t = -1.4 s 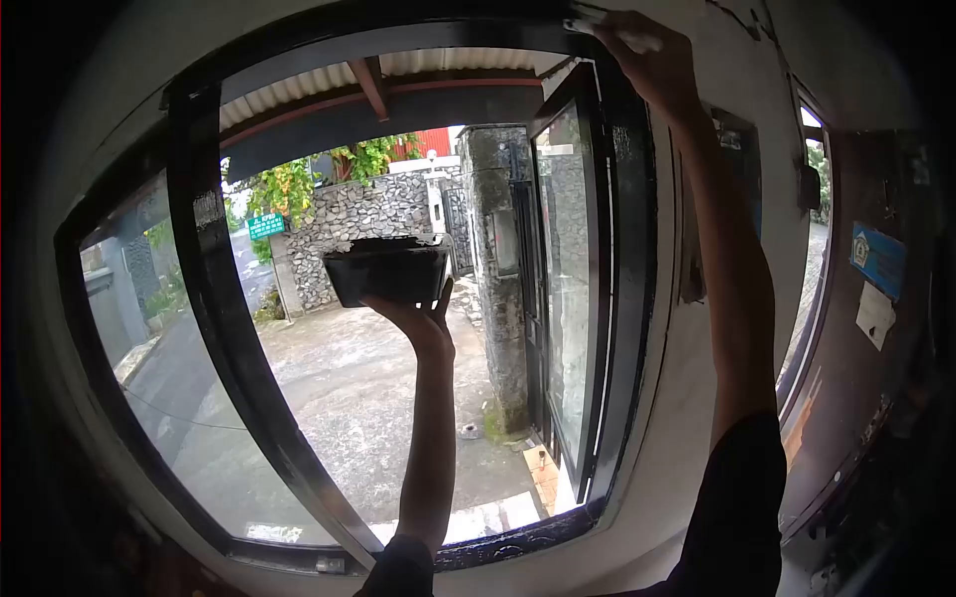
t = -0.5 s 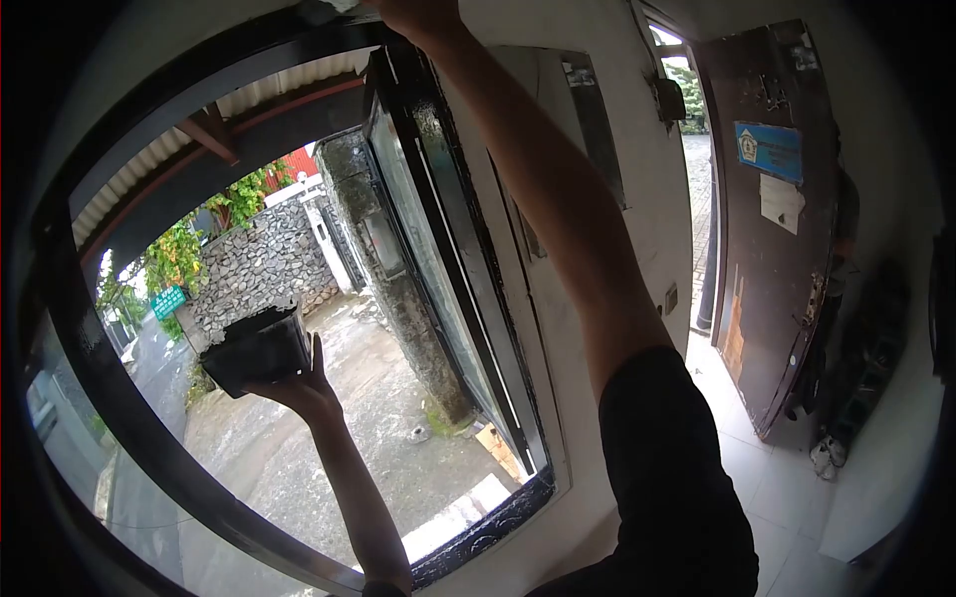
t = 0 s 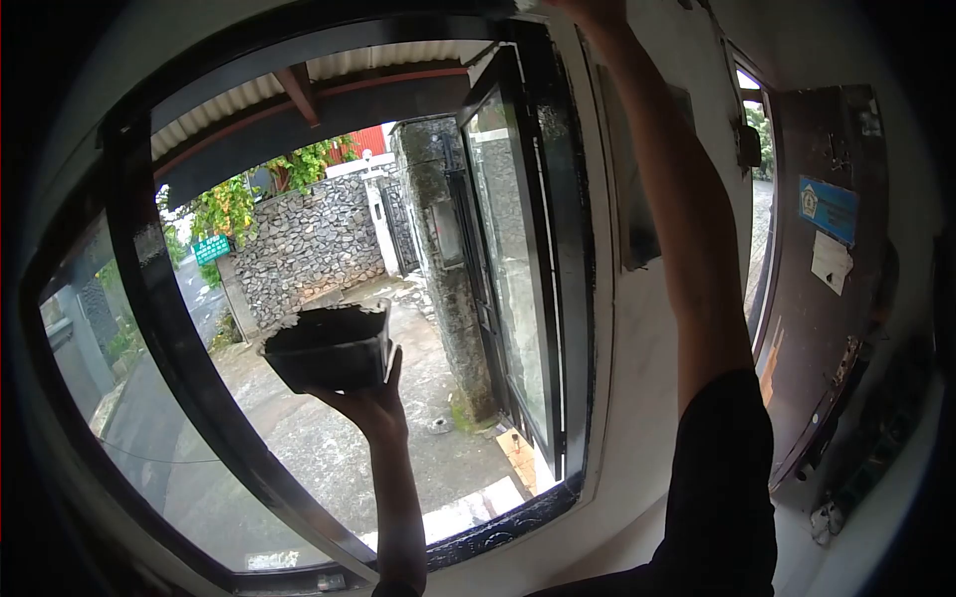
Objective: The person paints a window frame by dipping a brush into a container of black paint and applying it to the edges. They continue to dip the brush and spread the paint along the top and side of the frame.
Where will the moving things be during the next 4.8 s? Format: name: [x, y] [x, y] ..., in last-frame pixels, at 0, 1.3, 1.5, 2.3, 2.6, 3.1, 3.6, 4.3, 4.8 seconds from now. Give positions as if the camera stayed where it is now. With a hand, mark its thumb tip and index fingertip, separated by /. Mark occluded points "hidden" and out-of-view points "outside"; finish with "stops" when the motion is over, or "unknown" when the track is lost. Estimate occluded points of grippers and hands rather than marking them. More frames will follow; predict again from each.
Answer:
black paint container: [329, 348] [390, 474] [390, 486] [393, 489] [395, 490] [391, 485] [387, 480] [377, 491] [370, 489]
white-handled paintbrush: [529, 4] hidden hidden hidden hidden hidden hidden [575, 18] [563, 20]
left hand: [304, 390]/[322, 344] [392, 511]/[376, 480] [411, 517]/[378, 495] [396, 543]/[376, 498] [397, 543]/[376, 497] unknown
right hand: outside outside outside outside outside outside outside [564, 18]/[562, 10] [556, 24]/[555, 17]

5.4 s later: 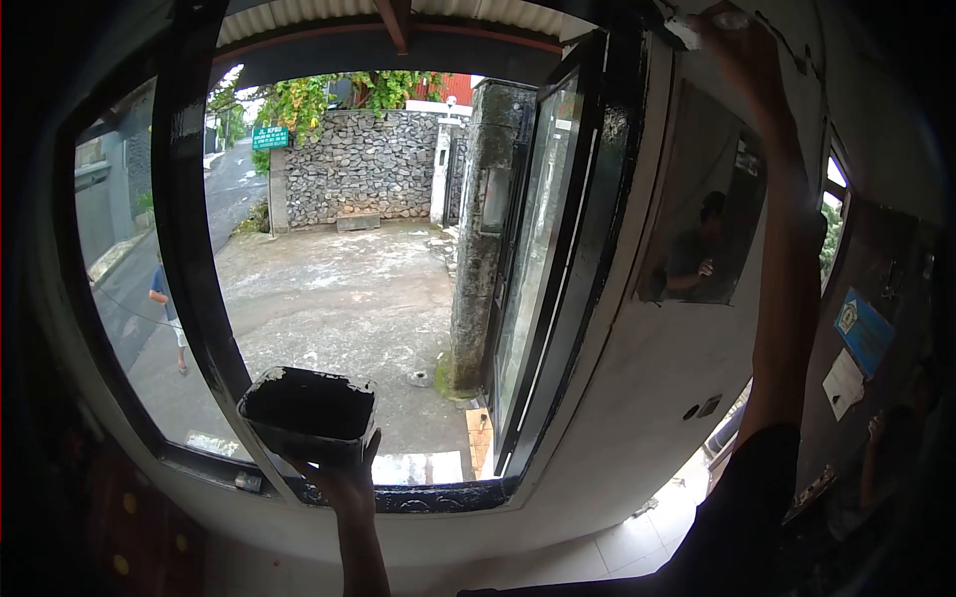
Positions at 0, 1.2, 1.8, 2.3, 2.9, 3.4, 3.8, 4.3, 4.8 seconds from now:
black paint container: [308, 415] [342, 391] [348, 369] [362, 375] [361, 381] [356, 386] [351, 382] [351, 380] [357, 389]
white-handled paintbrush: [693, 30] [696, 40] [684, 44] [676, 40] [663, 26] [673, 50] [686, 37] [657, 11] [663, 3]
left hand: [283, 459]/[303, 416] [337, 407]/[322, 392] [362, 391]/[324, 363] [375, 402]/[346, 368] [371, 399]/[340, 377] [383, 417]/[331, 373] [386, 411]/[324, 374] [377, 399]/[325, 369] [381, 410]/[332, 380]
right hand: [701, 22]/[716, 36] [701, 14]/[709, 25] [681, 28]/[695, 30] [676, 22]/[679, 30] [668, 7]/[670, 24] [665, 8]/[670, 34] outside/[687, 23] outside/[674, 6] outside/[669, 1]

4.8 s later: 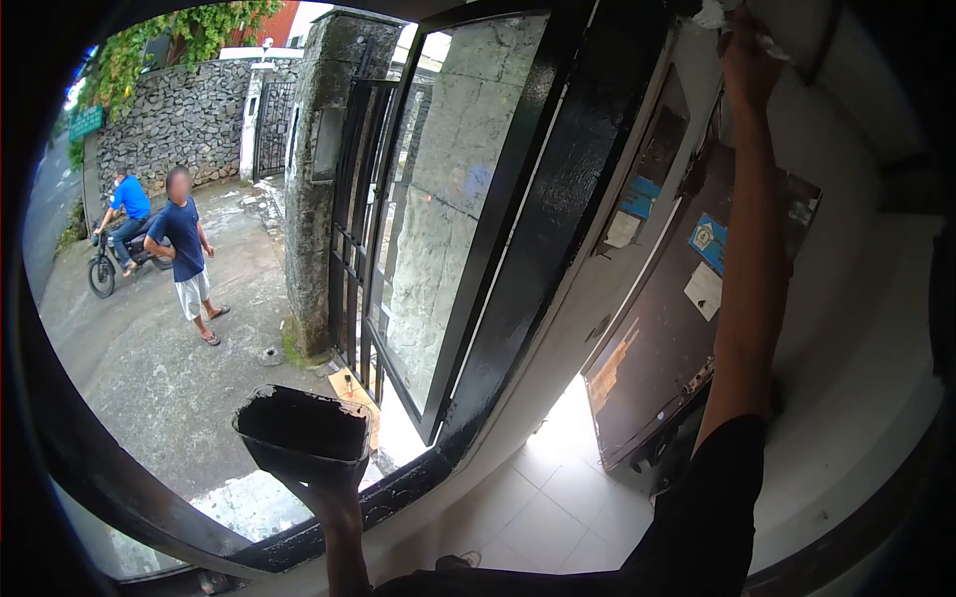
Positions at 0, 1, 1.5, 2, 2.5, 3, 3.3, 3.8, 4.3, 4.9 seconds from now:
black paint container: [302, 436] [304, 438] [303, 440] [300, 443] [304, 448] [304, 453] [299, 454] [290, 454] [360, 480] [380, 533]
white-handled paintbrush: [724, 21] [722, 21] [708, 21] [698, 25] [701, 77] [659, 223] [689, 130] [641, 259] [685, 166] [728, 150]
left hand: [347, 449]/[264, 437] [326, 449]/[276, 435] [318, 446]/[280, 434] [325, 446]/[287, 433] [337, 461]/[272, 447] [342, 461]/[265, 443] [345, 468]/[263, 451] [340, 476]/[255, 462] [367, 511]/[345, 474] [397, 575]/[373, 518]
right hand: [745, 12]/[730, 22] [738, 7]/[725, 15] [705, 13]/[703, 5] [692, 27]/[689, 14] [709, 67]/[700, 70] [674, 194]/[664, 205] [695, 123]/[685, 121] [652, 243]/[638, 242] [688, 171]/[678, 167] [729, 155]/[733, 142]

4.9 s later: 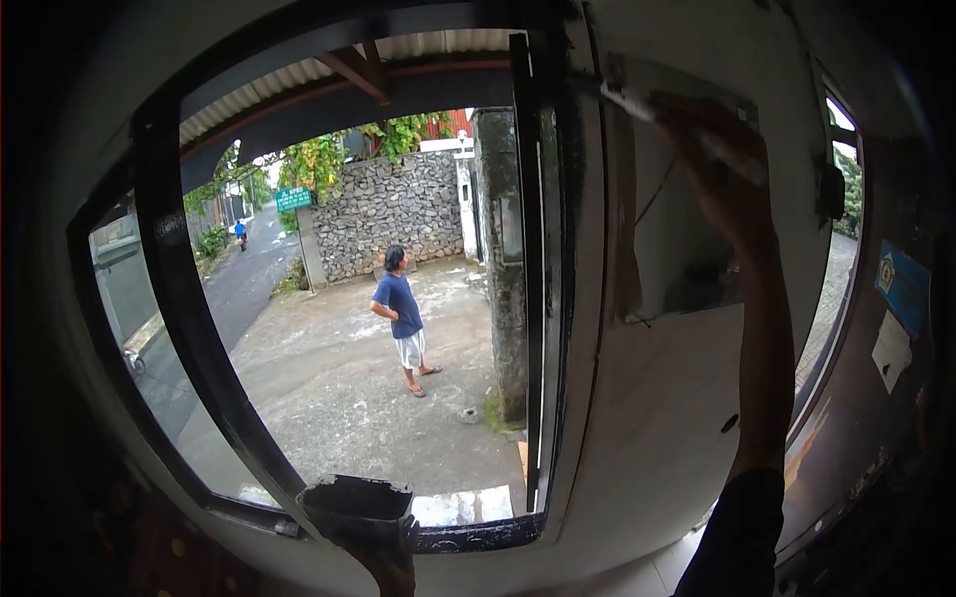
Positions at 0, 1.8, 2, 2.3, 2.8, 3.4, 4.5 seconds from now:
black paint container: [357, 512] [342, 515] [342, 512] [343, 515] [342, 517] [340, 525] [374, 516]
white-handled paintbrush: [657, 116] outside outside outside outside outside [560, 530]
left hand: [339, 536]/[367, 506] [326, 548]/[342, 515] [326, 541]/[344, 515] [325, 547]/[345, 514] [324, 553]/[341, 517] [324, 561]/[340, 523] [333, 528]/[364, 508]
right hand: [665, 123]/[659, 100] outside outside outside outside outside [580, 534]/[573, 531]

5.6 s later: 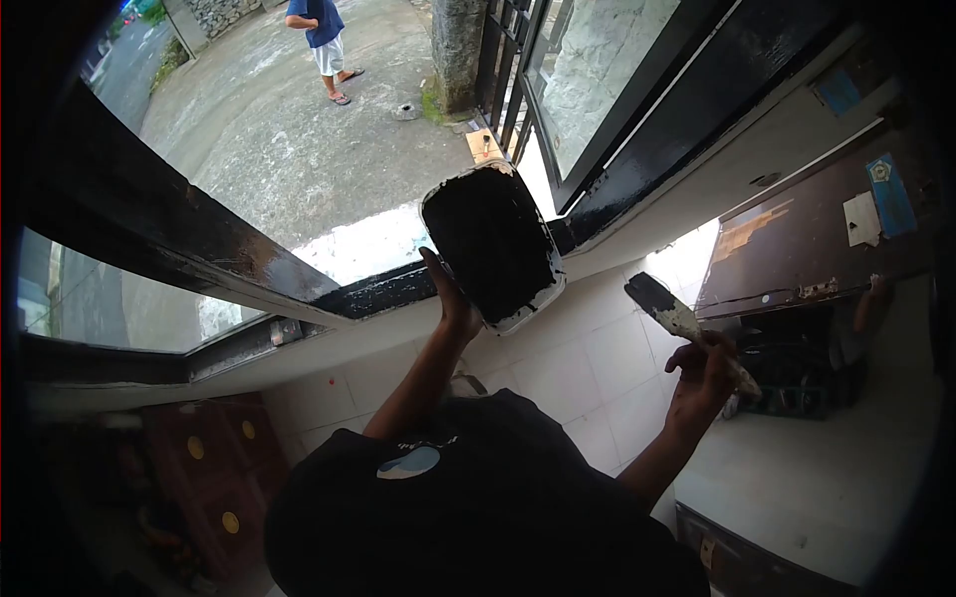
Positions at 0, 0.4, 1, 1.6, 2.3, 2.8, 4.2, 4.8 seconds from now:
black paint container: [491, 246] [504, 250] hidden hidden [627, 294] [650, 326] [665, 296] [770, 211]
white-handled paintbrush: [689, 328] [695, 330] [762, 356] [786, 368] [773, 362] [731, 355] [760, 382] [891, 291]
right hand: [721, 347]/[706, 335] [719, 334]/[705, 326] [774, 355]/[763, 352] [795, 360]/[785, 360] [786, 358]/[776, 353] [735, 351]/[728, 349] [751, 388]/[767, 373] [899, 316]/[893, 279]

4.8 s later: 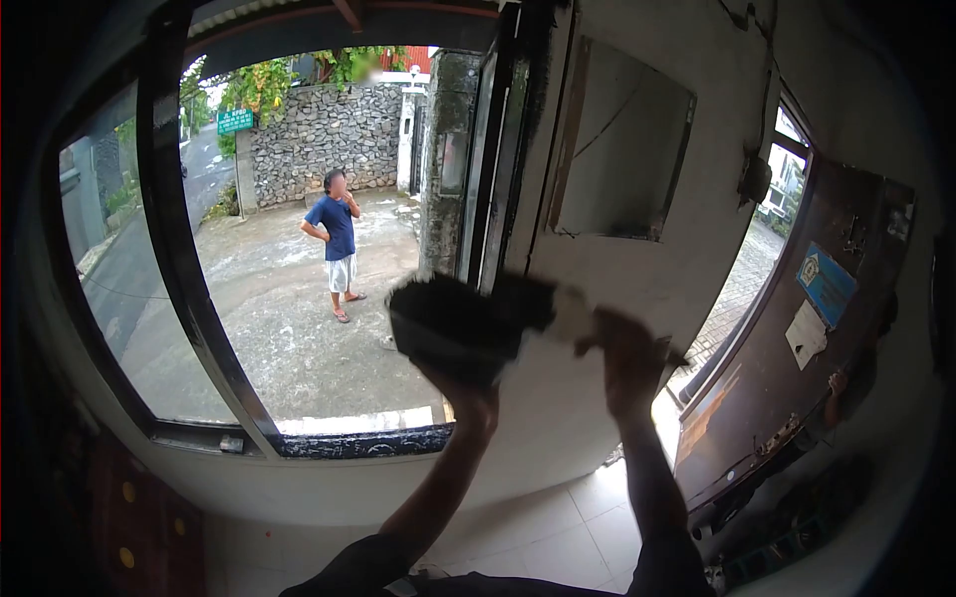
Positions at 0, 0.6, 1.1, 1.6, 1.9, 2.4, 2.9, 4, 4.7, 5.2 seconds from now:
black paint container: [453, 328] [461, 141] [415, 179] [374, 292] [343, 375] [342, 434] [322, 456] [319, 440] [306, 418] [311, 386]
white-handled paintbrush: [583, 321] [624, 18] [611, 67] [613, 28] [604, 103] [615, 29] [605, 45] [554, 237] [548, 316] [576, 171]
left hand: [424, 361]/[426, 324] [431, 175]/[446, 154] [415, 208]/[381, 188] [437, 293]/[346, 333] [378, 389]/[317, 401] [385, 434]/[328, 451] [320, 492]/[312, 456] [320, 470]/[308, 448] [349, 429]/[289, 435] [304, 402]/[296, 391]
right hand: [618, 335]/[593, 311] [644, 14]/[631, 13] [626, 59]/[618, 58] [623, 29]/[615, 22] [614, 89]/[606, 85] [620, 29]/[615, 24] [609, 47]/[604, 37] [561, 229]/[556, 223] [544, 303]/[538, 296] [583, 186]/[585, 176]

